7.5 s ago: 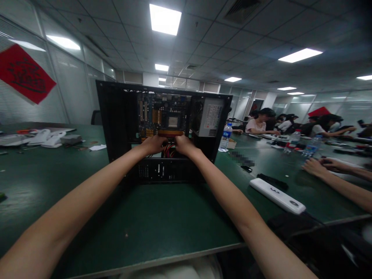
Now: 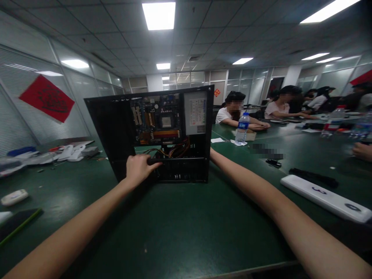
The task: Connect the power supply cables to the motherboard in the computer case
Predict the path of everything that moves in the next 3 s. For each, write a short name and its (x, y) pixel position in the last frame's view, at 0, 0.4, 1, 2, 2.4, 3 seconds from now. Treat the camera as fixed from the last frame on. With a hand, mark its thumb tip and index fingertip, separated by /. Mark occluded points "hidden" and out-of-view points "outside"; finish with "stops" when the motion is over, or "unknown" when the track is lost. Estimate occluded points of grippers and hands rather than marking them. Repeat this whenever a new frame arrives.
black open computer case: (157, 136) (185, 132) stops
multicolored power cable bundle with connector: (179, 148) (179, 148) (179, 148) (188, 144) (204, 127) (202, 142)
left hand: (160, 162)/(150, 162) (186, 157)/(175, 158) (181, 157)/(176, 156) (167, 122)/(168, 123) (168, 124)/(167, 127) (191, 144)/(193, 140)

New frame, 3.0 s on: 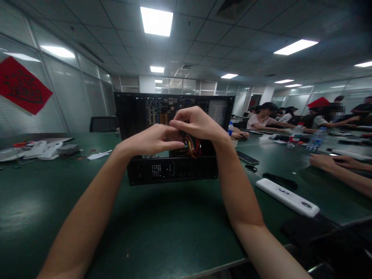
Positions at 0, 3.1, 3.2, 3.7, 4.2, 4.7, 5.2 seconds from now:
right hand: (167, 121)/(175, 127) (167, 116)/(179, 125) (168, 115)/(179, 124) (169, 111)/(182, 122) (167, 111)/(178, 119) (171, 109)/(180, 115) (172, 107)/(182, 116)

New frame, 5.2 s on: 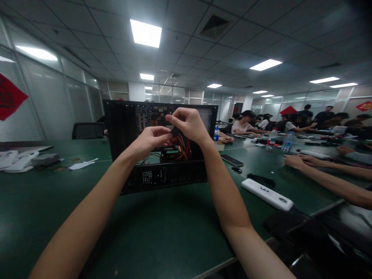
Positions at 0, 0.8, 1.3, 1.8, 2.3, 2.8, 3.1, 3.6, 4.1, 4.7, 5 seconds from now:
multicolored power cable bundle with connector: (182, 144) (180, 145) (180, 145) (176, 144) (167, 138) (170, 145) (168, 145) (168, 145) (168, 146) (168, 153) (168, 154)
left hand: (175, 137)/(174, 135) (173, 135)/(172, 132) (175, 135)/(174, 132) (174, 130)/(170, 127) (162, 125)/(158, 121) (162, 132)/(163, 124) (162, 137)/(164, 129) (159, 139)/(162, 133) (159, 137)/(162, 125) (160, 147)/(162, 144) (165, 151)/(165, 152)
right hand: (163, 116)/(172, 124) (163, 113)/(172, 123) (162, 112)/(172, 123) (165, 108)/(169, 122) (168, 119)/(160, 117) (169, 130)/(159, 125) (170, 132)/(161, 130) (171, 131)/(160, 130) (174, 134)/(169, 134) (174, 149)/(173, 148) (173, 152)/(172, 151)

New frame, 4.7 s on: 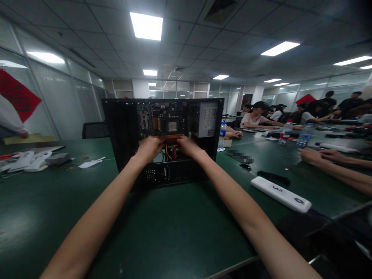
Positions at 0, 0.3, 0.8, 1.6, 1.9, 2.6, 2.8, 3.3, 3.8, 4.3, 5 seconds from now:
left hand: (162, 144)/(165, 142) (168, 148)/(168, 149) (166, 147)/(167, 147) (169, 146)/(168, 147) (169, 147)/(168, 147) (168, 147)/(168, 146) (168, 147)/(168, 146) (168, 147)/(166, 147) (168, 147)/(167, 146) (168, 147)/(168, 147) (168, 147)/(169, 149)

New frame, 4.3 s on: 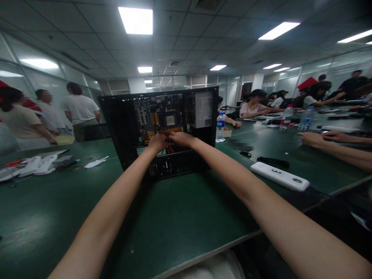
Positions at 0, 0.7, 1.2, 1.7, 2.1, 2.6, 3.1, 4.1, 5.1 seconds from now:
left hand: (168, 141)/(168, 142) (168, 141)/(169, 143) (168, 142)/(169, 143) (167, 141)/(169, 143) (167, 141)/(169, 144) (167, 141)/(168, 143) (167, 141)/(169, 143) (168, 142)/(171, 143) (176, 145)/(177, 141)
right hand: (173, 140)/(170, 140) (178, 141)/(176, 143) (179, 140)/(177, 143) (178, 140)/(176, 142) (178, 139)/(175, 142) (179, 139)/(176, 142) (178, 139)/(174, 141) (178, 139)/(174, 140) (177, 139)/(178, 140)

